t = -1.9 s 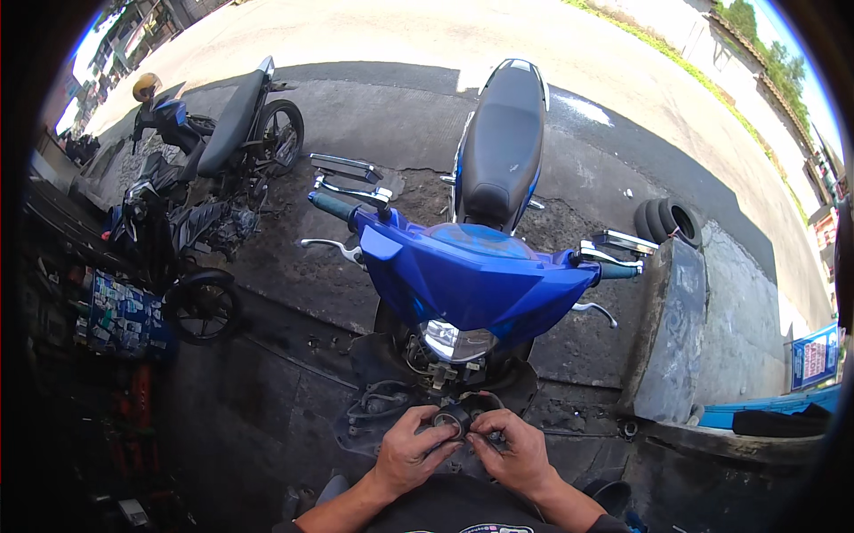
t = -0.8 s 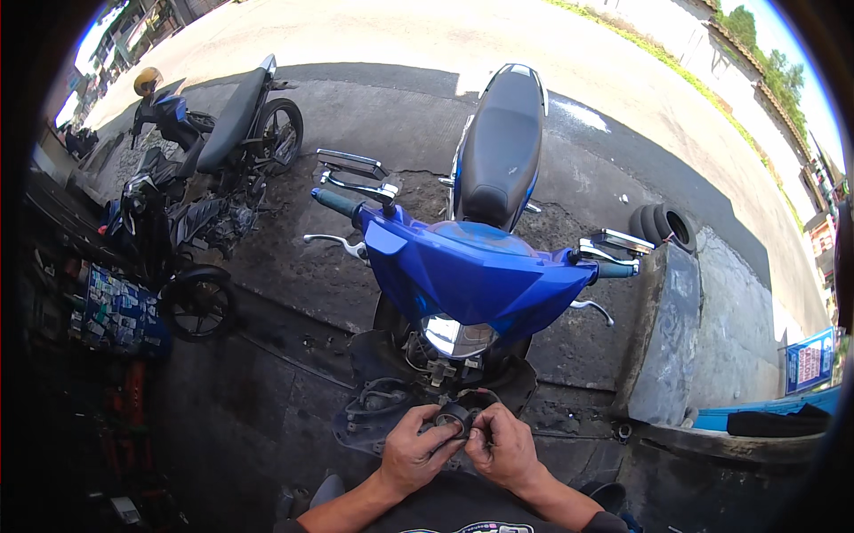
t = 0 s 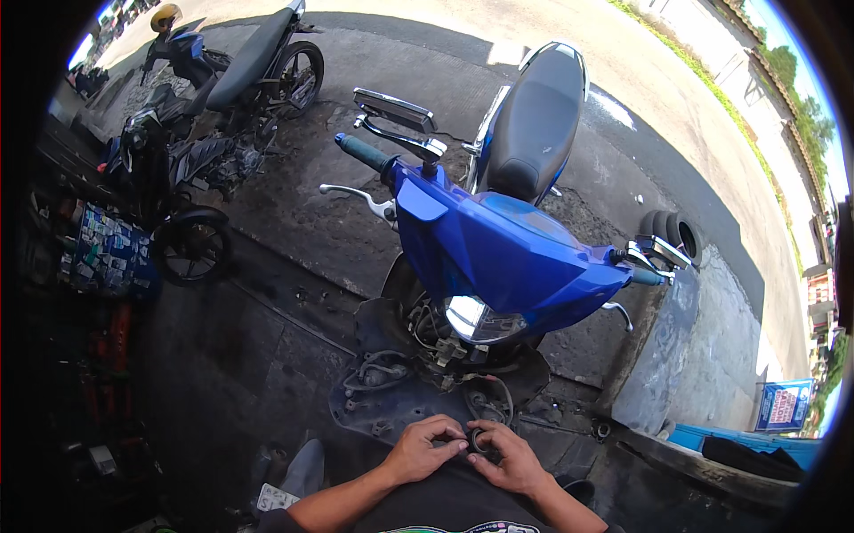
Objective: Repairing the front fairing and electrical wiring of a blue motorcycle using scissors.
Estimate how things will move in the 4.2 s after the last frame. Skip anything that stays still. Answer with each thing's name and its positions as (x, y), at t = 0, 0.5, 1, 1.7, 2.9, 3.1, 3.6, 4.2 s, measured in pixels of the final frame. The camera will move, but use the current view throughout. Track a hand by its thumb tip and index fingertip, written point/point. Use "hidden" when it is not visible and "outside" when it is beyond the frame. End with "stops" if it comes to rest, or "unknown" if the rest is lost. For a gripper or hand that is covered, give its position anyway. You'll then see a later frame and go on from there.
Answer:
black electrical tape roll: (480, 441) (481, 427) (491, 426) (473, 511) hidden hidden hidden hidden
short strip of black tape: hidden hidden hidden hidden (430, 392) (434, 385) (437, 379) (453, 388)
motorcycle wiring harness: (486, 378) (486, 378) (486, 378) (486, 378) hidden hidden (474, 378) (469, 382)
left hand: (462, 441)/(463, 431) (449, 424)/(443, 421) (460, 445)/(451, 415) (452, 523)/(464, 506) (419, 385)/(446, 381) (414, 383)/(448, 377) (433, 383)/(436, 377) (453, 395)/(450, 389)
right hand: (469, 459)/(478, 443) (463, 436)/(472, 419) (469, 450)/(482, 440) outside/(461, 508) (470, 346)/(482, 329) (460, 381)/(463, 373) (472, 383)/(475, 386) (465, 393)/(474, 382)

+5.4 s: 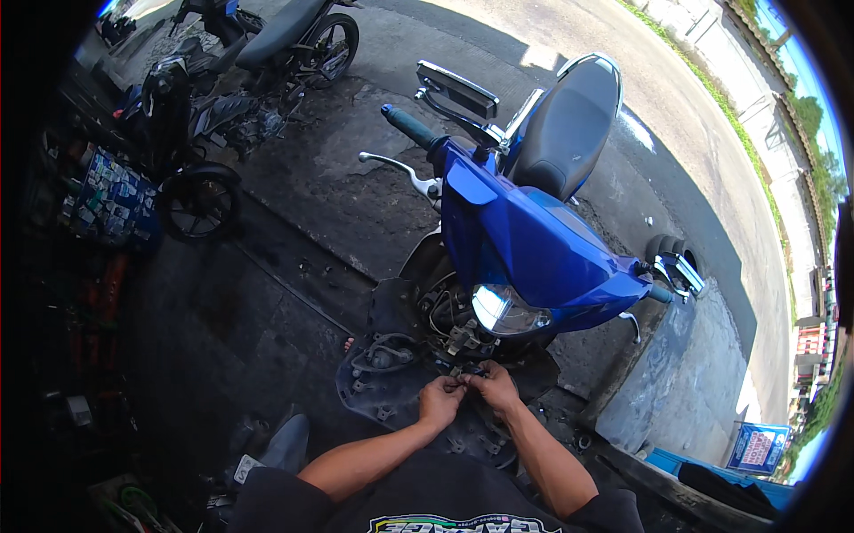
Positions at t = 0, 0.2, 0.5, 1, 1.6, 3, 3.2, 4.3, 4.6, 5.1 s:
left hand: (463, 387)/(459, 383) (461, 389)/(454, 383) (456, 390)/(450, 385) (448, 385)/(442, 386) (449, 387)/(449, 383) (457, 386)/(455, 386) stops
right hand: (467, 379)/(475, 367) (477, 382)/(479, 375) (469, 386)/(472, 385) (461, 386)/(465, 384) (462, 388)/(465, 384) (467, 381)/(476, 379) (463, 385)/(470, 379) stops

